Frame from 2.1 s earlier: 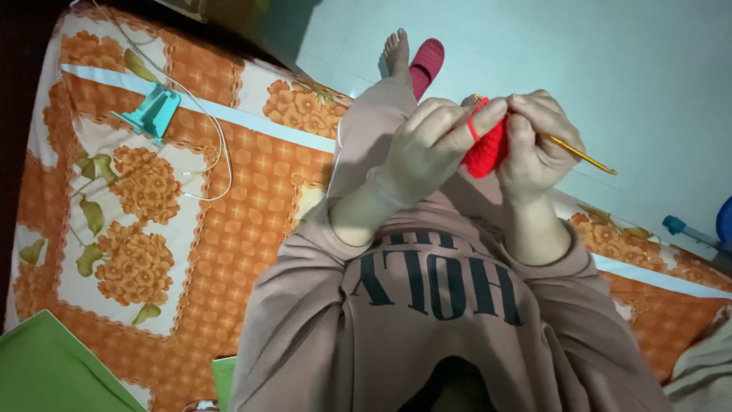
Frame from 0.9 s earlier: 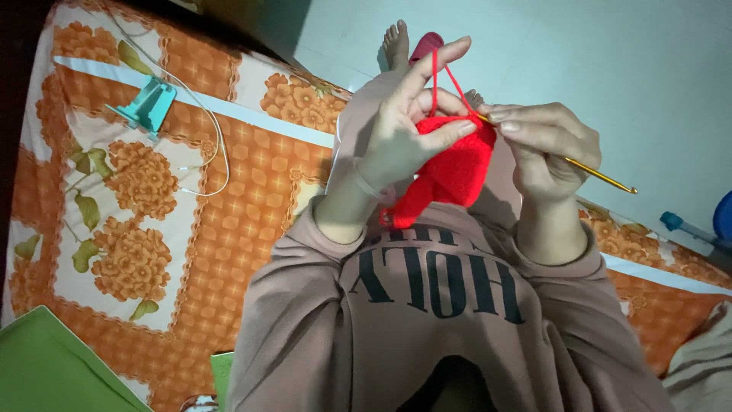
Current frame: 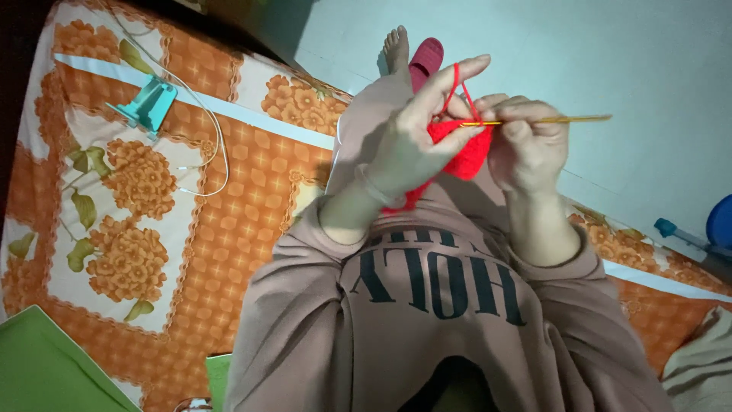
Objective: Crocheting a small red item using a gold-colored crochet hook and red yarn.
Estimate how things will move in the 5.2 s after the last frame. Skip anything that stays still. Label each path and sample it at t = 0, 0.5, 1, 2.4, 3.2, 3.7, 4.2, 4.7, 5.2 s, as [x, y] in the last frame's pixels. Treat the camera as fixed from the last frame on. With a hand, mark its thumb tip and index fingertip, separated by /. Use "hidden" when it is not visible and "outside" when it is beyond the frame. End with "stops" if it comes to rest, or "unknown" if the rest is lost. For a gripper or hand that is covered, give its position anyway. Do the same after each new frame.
gold crochet hook: [538, 120] [550, 102] [569, 104] [542, 168] [549, 162] [558, 148] [543, 134] [519, 106] [544, 137]
red crocheted piece with yarn: [462, 154] [467, 161] [464, 165] [467, 141] [458, 159] [461, 157] [472, 159] [470, 139] [455, 156]
left hand: [480, 125]/[482, 63] [469, 126]/[474, 55] [464, 125]/[463, 54] [468, 115]/[455, 61] [463, 119]/[455, 52] [454, 116]/[462, 66] [469, 127]/[472, 77] [465, 113]/[467, 91] [472, 128]/[463, 60]
right hand: [507, 125]/[502, 115] [527, 105]/[514, 103] [529, 112]/[521, 103] [503, 133]/[494, 125] [515, 144]/[498, 137] [523, 139]/[510, 130] [513, 122]/[506, 116] [506, 96]/[494, 86] [504, 128]/[496, 122]

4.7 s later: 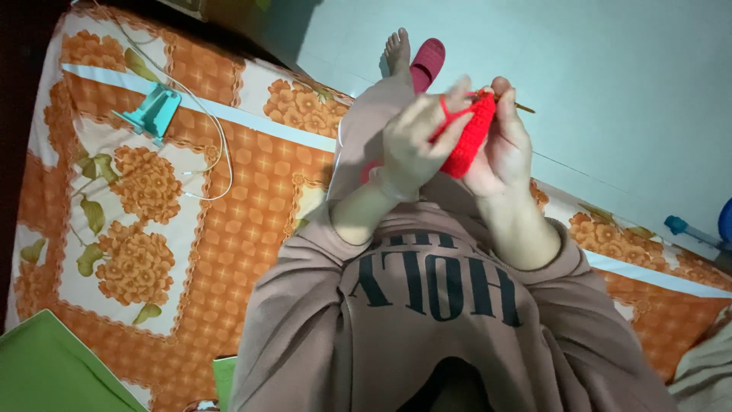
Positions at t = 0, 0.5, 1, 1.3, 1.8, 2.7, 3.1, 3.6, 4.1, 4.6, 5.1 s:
gold crochet hook: [518, 106] [543, 137] [561, 145] [568, 134] [534, 120] [549, 108] [562, 107] [552, 142] [551, 166] [554, 141] [546, 125]
red crocheted piece with yarn: [469, 140] [453, 158] [445, 160] [436, 170] [457, 154] [456, 162] [455, 162] [457, 151] [460, 165] [457, 152] [461, 162]
left hand: [464, 114]/[465, 93] [470, 129]/[460, 61] [460, 130]/[468, 79] [460, 140]/[482, 87] [466, 129]/[473, 74] [457, 128]/[466, 85] [453, 125]/[464, 84] [452, 122]/[459, 81] [469, 122]/[471, 74] [446, 115]/[455, 90] [468, 131]/[468, 89]
right hand: [505, 96]/[492, 86] [502, 128]/[495, 123] [512, 130]/[500, 126] [522, 132]/[509, 129] [504, 126]/[493, 119] [505, 120]/[509, 113] [506, 118]/[508, 112] [487, 124]/[493, 122] [495, 125]/[501, 128] [510, 139]/[507, 129] [505, 124]/[504, 121]

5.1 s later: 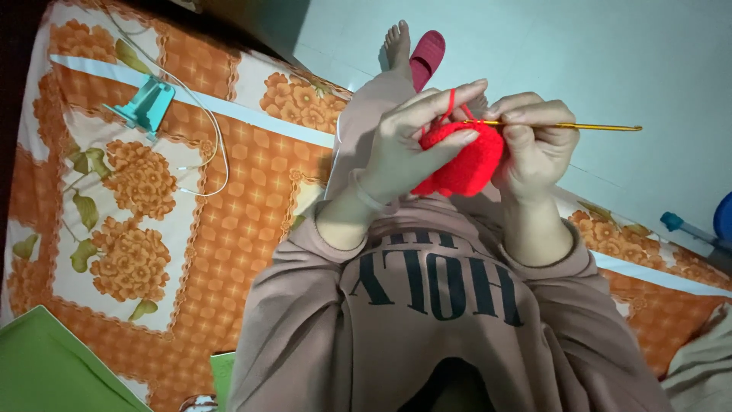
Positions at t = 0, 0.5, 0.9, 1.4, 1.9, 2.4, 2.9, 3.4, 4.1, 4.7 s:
gold crochet hook: [554, 125] [542, 137] [527, 106] [572, 147] [581, 155] [583, 140] [543, 122] [561, 106] [574, 104] [579, 110]
red crocheted piece with yarn: [465, 162] [477, 156] [474, 166] [466, 157] [448, 177] [441, 180] [467, 148] [474, 167] [468, 164] [467, 160]
left hand: [474, 131]/[476, 87] [471, 125]/[483, 103] [480, 123]/[476, 89] [477, 132]/[475, 81] [467, 143]/[488, 107] [462, 152]/[496, 121] [484, 138]/[488, 96] [472, 133]/[490, 101] [466, 130]/[478, 92] [464, 127]/[474, 93]
right hand: [511, 123]/[510, 120] [495, 110]/[500, 105] [517, 104]/[505, 98] [514, 137]/[517, 130] [517, 144]/[515, 144] [529, 141]/[521, 137] [507, 126]/[505, 120] [533, 107]/[520, 111] [532, 112]/[517, 110] [527, 117]/[513, 113]

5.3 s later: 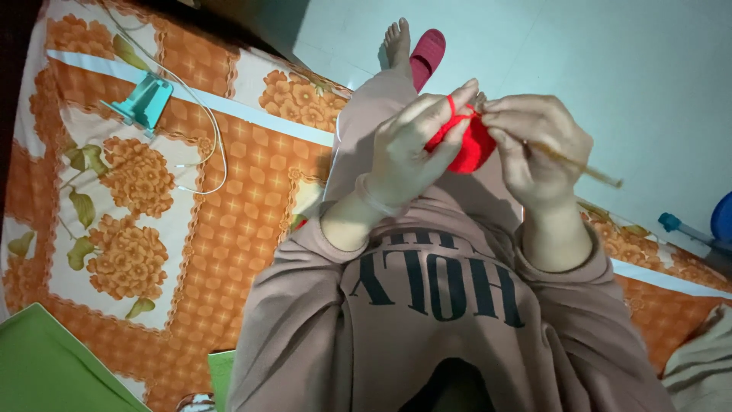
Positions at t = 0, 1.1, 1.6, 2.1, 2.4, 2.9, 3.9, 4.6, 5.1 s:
gold crochet hook: [549, 151] [570, 149] [545, 138] [558, 139] [553, 147] [519, 179] [527, 115] [553, 162] [568, 168]
red crocheted piece with yarn: [469, 143] [463, 154] [471, 161] [476, 163] [465, 173] [467, 158] [464, 154] [447, 158] [438, 169]
left hand: [463, 116]/[462, 89] [451, 113]/[478, 86] [480, 138]/[484, 94] [486, 141]/[486, 90] [482, 144]/[484, 75] [473, 129]/[476, 90] [469, 108]/[468, 70] [464, 127]/[464, 72] [462, 137]/[476, 117]
right hand: [494, 127]/[491, 121] [528, 139]/[514, 132] [507, 131]/[505, 122] [524, 129]/[511, 122] [515, 134]/[506, 127] [490, 145]/[489, 128] [510, 105]/[506, 93] [501, 135]/[498, 141] [508, 146]/[505, 145]

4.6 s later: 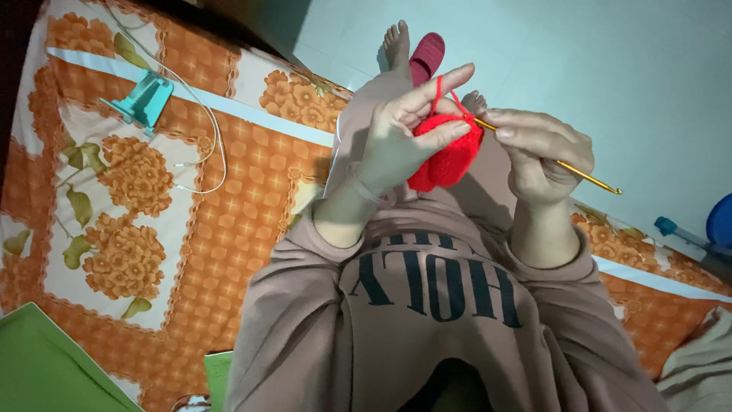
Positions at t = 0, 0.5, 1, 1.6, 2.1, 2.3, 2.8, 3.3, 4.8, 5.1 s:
gold crochet hook: [554, 159] [568, 165] [567, 123] [548, 116] [549, 112] [533, 117] [557, 99] [580, 111] [564, 128] [546, 131]
red crocheted piece with yarn: [447, 156] [439, 166] [456, 158] [473, 167] [471, 166] [471, 165] [472, 163] [475, 158] [471, 151] [469, 158]
left hand: [465, 124]/[465, 69] [463, 134]/[477, 114] [473, 129]/[490, 89] [464, 132]/[475, 84] [468, 133]/[480, 84] [471, 133]/[483, 79] [467, 131]/[480, 90] [462, 126]/[476, 87] [460, 110]/[476, 86] [477, 128]/[485, 89]
right hand: [501, 132]/[498, 138] [509, 143]/[506, 142] [528, 130]/[522, 124] [524, 116]/[506, 114] [522, 115]/[507, 118] [512, 120]/[495, 122] [524, 104]/[510, 111] [523, 118]/[506, 115] [535, 117]/[516, 121] [514, 122]/[509, 115]

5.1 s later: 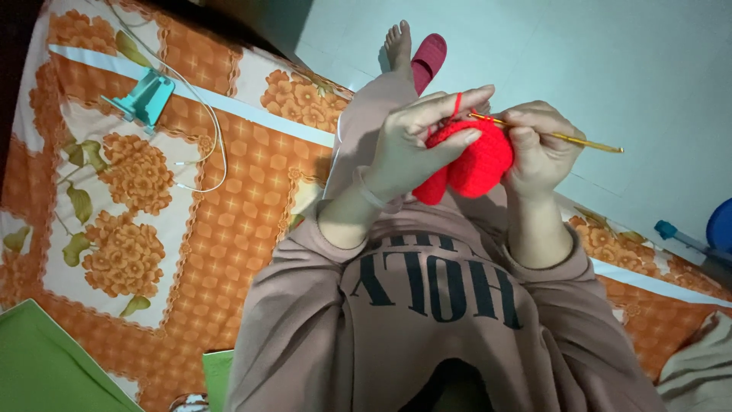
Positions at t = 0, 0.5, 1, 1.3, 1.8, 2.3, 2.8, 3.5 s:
gold crochet hook: [549, 134] [543, 145] [546, 170] [535, 163] [539, 117] [536, 113] [565, 164] [584, 161]
red crocheted piece with yarn: [472, 160] [472, 159] [473, 161] [480, 153] [475, 162] [471, 159] [463, 158] [444, 179]
left hand: [481, 131]/[489, 91] [477, 124]/[487, 85] [475, 127]/[486, 86] [479, 118]/[484, 84] [482, 118]/[477, 78] [474, 108]/[475, 75] [475, 133]/[476, 75] [464, 148]/[498, 114]
right hand: [517, 125]/[513, 118] [505, 125]/[502, 121] [499, 143]/[524, 145] [509, 128]/[522, 143] [528, 115]/[535, 99] [520, 102]/[521, 88] [514, 141]/[514, 138] [537, 149]/[539, 144]

